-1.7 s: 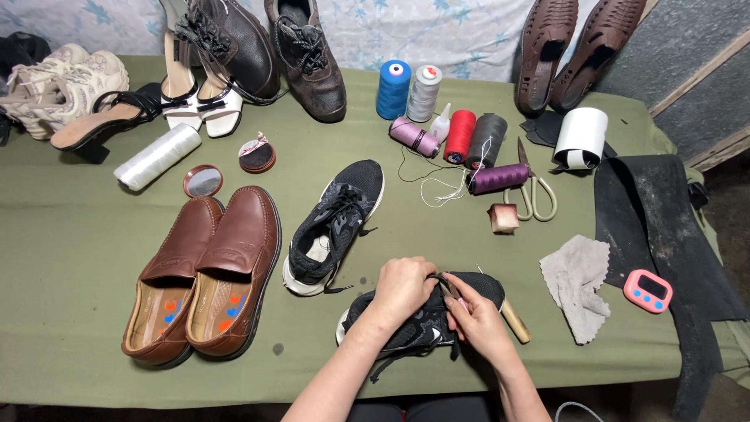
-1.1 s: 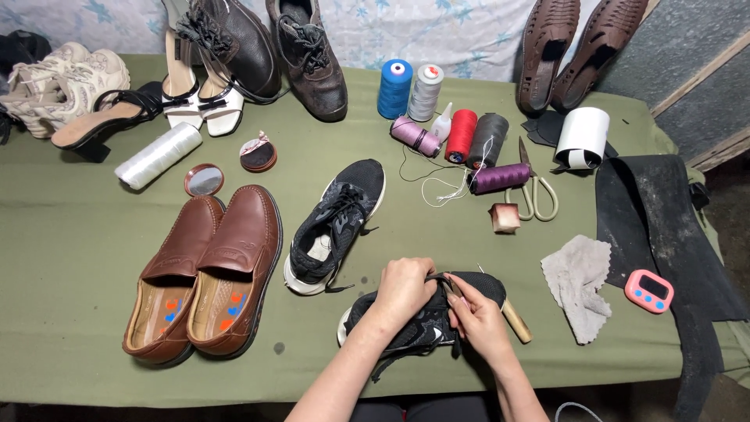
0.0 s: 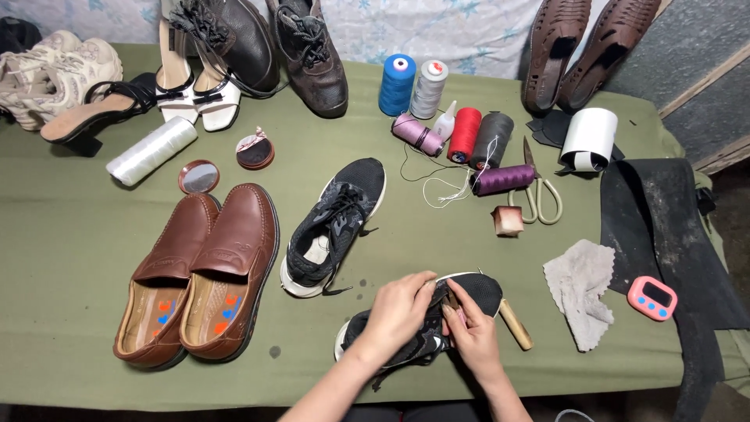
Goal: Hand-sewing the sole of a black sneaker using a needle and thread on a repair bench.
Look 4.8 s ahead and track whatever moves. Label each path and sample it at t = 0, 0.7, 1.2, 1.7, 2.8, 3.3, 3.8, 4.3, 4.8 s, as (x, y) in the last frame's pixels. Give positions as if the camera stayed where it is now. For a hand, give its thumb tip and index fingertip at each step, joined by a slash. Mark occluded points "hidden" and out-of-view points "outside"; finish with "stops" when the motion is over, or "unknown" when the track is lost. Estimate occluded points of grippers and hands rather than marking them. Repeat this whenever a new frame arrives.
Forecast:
black sneaker with white sole: (422, 324) (419, 329) (422, 326) (415, 316) (402, 320) (394, 327) (393, 331) (406, 333) (416, 341)
pink thread snips: (451, 305) (455, 310) (523, 280) (525, 271) stops
left hand: (433, 286)/(438, 280) (439, 286)/(435, 288) (424, 276)/(424, 283) (386, 275)/(378, 270) (309, 285)/(323, 291) (330, 359)/(330, 331) (353, 315)/(355, 287) (382, 312)/(387, 309) (392, 321)/(392, 330)
right hand: (448, 311)/(450, 281) (450, 311)/(452, 275) (522, 286)/(526, 258) (430, 318)/(437, 290) (433, 301)/(435, 302) (406, 302)/(403, 293) (382, 297)/(384, 296) (406, 299)/(416, 307) (417, 311)/(426, 322)

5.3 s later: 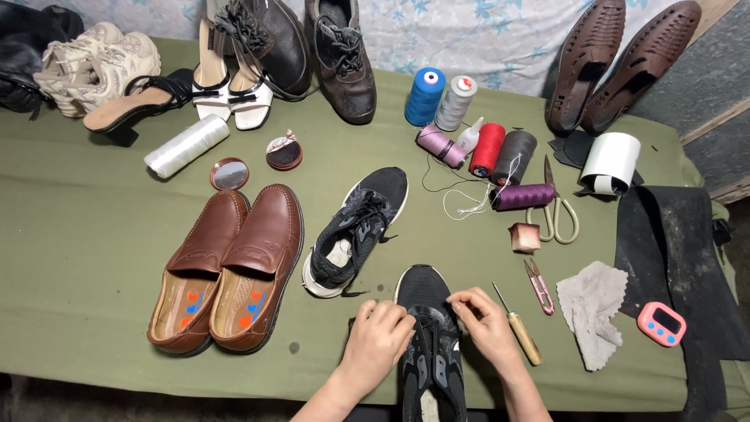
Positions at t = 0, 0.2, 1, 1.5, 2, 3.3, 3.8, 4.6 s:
black sneaker with white sole: (430, 346) (429, 347) (431, 345) (426, 338) (427, 333) (419, 333) (427, 301) (427, 300)
left hand: (408, 329)/(409, 323) (407, 324)/(406, 332) (414, 340)/(401, 330) (389, 358)/(399, 308) (442, 399)/(424, 365) (433, 370)/(441, 334) (436, 327)/(420, 276) (414, 294)/(432, 273)
right hand: (455, 304)/(447, 303) (438, 316)/(433, 314) (449, 339)/(454, 336) (454, 374)/(446, 326) (459, 359)/(461, 337) (480, 350)/(478, 352) (509, 339)/(496, 318) (498, 299)/(491, 288)

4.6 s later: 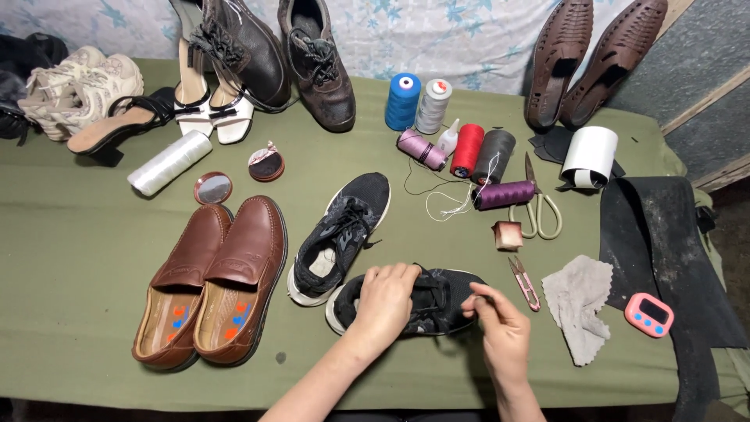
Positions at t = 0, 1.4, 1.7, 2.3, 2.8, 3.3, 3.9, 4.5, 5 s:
left hand: (399, 298)/(415, 275) (422, 278)/(417, 281) (418, 287)/(424, 271) (435, 303)/(431, 303) (423, 334)/(414, 338) (421, 325)/(420, 329) (429, 323)/(428, 314) (414, 275)/(416, 275) (416, 279)/(417, 277)
right hand: (480, 298)/(473, 288) (429, 282)/(428, 283) (437, 286)/(434, 288) (447, 303)/(444, 300) (429, 337)/(422, 328) (430, 328)/(428, 324) (436, 318)/(433, 318) (429, 289)/(427, 286) (424, 284)/(425, 284)

